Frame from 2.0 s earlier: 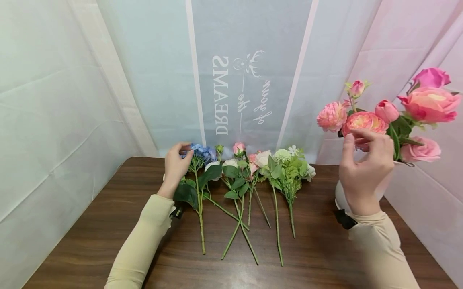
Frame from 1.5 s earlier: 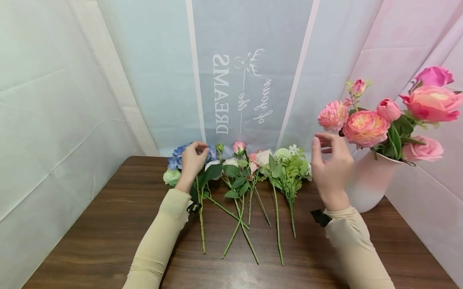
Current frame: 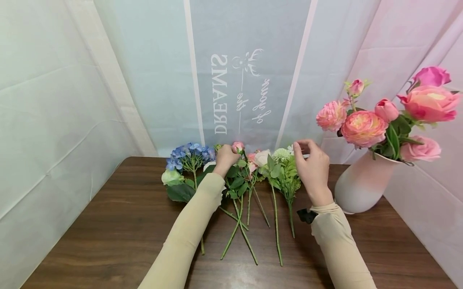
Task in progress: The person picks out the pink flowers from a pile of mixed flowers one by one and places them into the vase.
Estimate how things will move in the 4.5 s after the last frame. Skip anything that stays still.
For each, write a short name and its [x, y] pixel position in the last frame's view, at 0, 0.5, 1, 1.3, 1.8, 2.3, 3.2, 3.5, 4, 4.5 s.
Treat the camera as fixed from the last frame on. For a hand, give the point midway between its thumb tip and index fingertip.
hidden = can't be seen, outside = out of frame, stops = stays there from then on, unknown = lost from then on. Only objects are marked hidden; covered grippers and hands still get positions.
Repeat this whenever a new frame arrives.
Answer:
pink rose with leafy stem: [243, 162] [243, 162] [243, 162] [244, 161] [244, 156] [245, 150] [248, 148] [254, 150] [260, 150] [262, 153]
left hand: [240, 156] [242, 157] [242, 159] [243, 158] [246, 153] [246, 145] [245, 136] [251, 138] [257, 142] [259, 144]
right hand: [301, 143] [304, 141] [305, 142] [304, 142] [302, 143] [300, 142] [284, 139] [279, 141] [268, 148] [266, 154]

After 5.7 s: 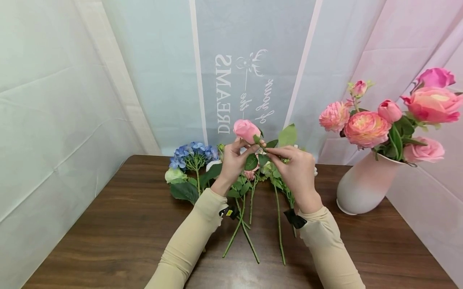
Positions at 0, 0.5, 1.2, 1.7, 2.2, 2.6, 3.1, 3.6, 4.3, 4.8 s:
pink rose with leafy stem: [266, 151] [273, 151] [296, 146] [317, 141] [345, 136] [363, 126] [382, 116] [410, 104] [402, 81] [396, 72]
left hand: [263, 144] [251, 139] [219, 142] [203, 152] [188, 155] [183, 155] [178, 155] [175, 154] [163, 159] [157, 161]
right hand: [271, 151] [278, 150] [305, 146] [325, 141] [356, 138] [377, 124] [395, 115] [424, 100] [414, 78] [412, 69]

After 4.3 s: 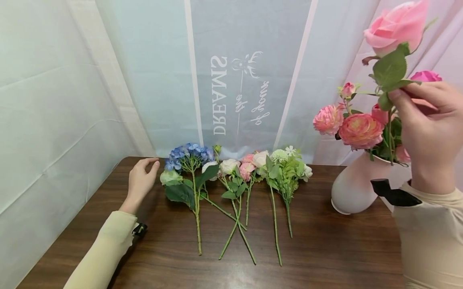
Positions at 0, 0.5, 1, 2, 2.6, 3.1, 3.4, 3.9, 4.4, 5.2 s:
pink rose with leafy stem: [393, 86] [388, 77] [384, 87] [386, 101] [395, 100] [394, 109] [393, 109] [390, 115] [390, 121] [389, 118]
left hand: [159, 161] [153, 163] stops
right hand: [404, 83] [403, 74] [400, 83] [400, 97] [407, 95] [404, 112] [405, 113] [401, 123] [400, 132] [402, 117]

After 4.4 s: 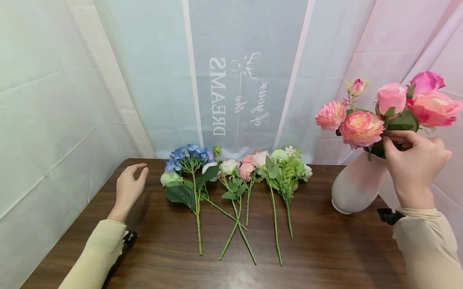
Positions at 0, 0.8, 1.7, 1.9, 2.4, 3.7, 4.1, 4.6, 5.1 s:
left hand: [147, 167] [147, 167] [146, 167] [146, 166] [147, 167] [168, 157] [187, 153] [208, 152] [227, 155]
right hand: [398, 132] [400, 117] [401, 129] [402, 129] [402, 129] [410, 134] [362, 141] [323, 143] [308, 148]

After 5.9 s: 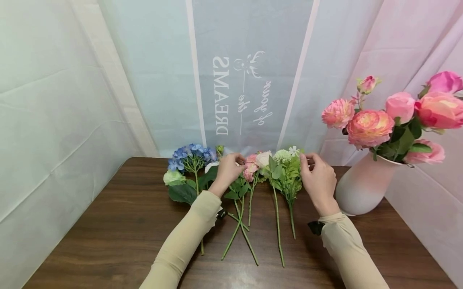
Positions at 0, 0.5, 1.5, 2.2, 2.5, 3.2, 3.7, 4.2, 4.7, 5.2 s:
pink peony sprig with green bud: [252, 173] [252, 173] [255, 170] [252, 168] [252, 165] [251, 155] [249, 149] [245, 143] [240, 139] [241, 137]
left hand: [250, 164] [257, 172] [255, 170] [254, 173] [254, 170] [255, 161] [253, 155] [249, 150] [246, 147] [248, 146]
right hand: [308, 156] [311, 158] [312, 157] [315, 156] [315, 156] [316, 156] [318, 155] [319, 152] [310, 145] [284, 145]

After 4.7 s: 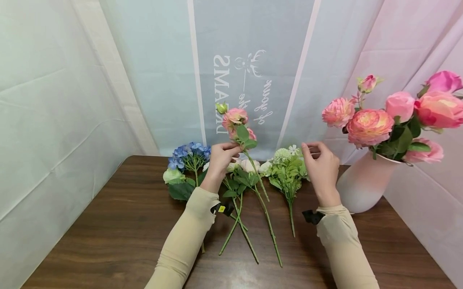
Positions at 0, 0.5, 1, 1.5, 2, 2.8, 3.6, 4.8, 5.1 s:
pink peony sprig with green bud: [241, 137] [242, 135] [249, 138] [253, 141] [254, 142] [273, 135] [302, 129] [347, 108] [365, 100]
left hand: [247, 145] [249, 144] [256, 147] [259, 150] [261, 150] [220, 141] [192, 150] [169, 157] [169, 158]
right hand: [310, 144] [284, 144] [269, 156] [268, 159] [268, 160] [286, 153] [318, 144] [365, 124] [380, 115]

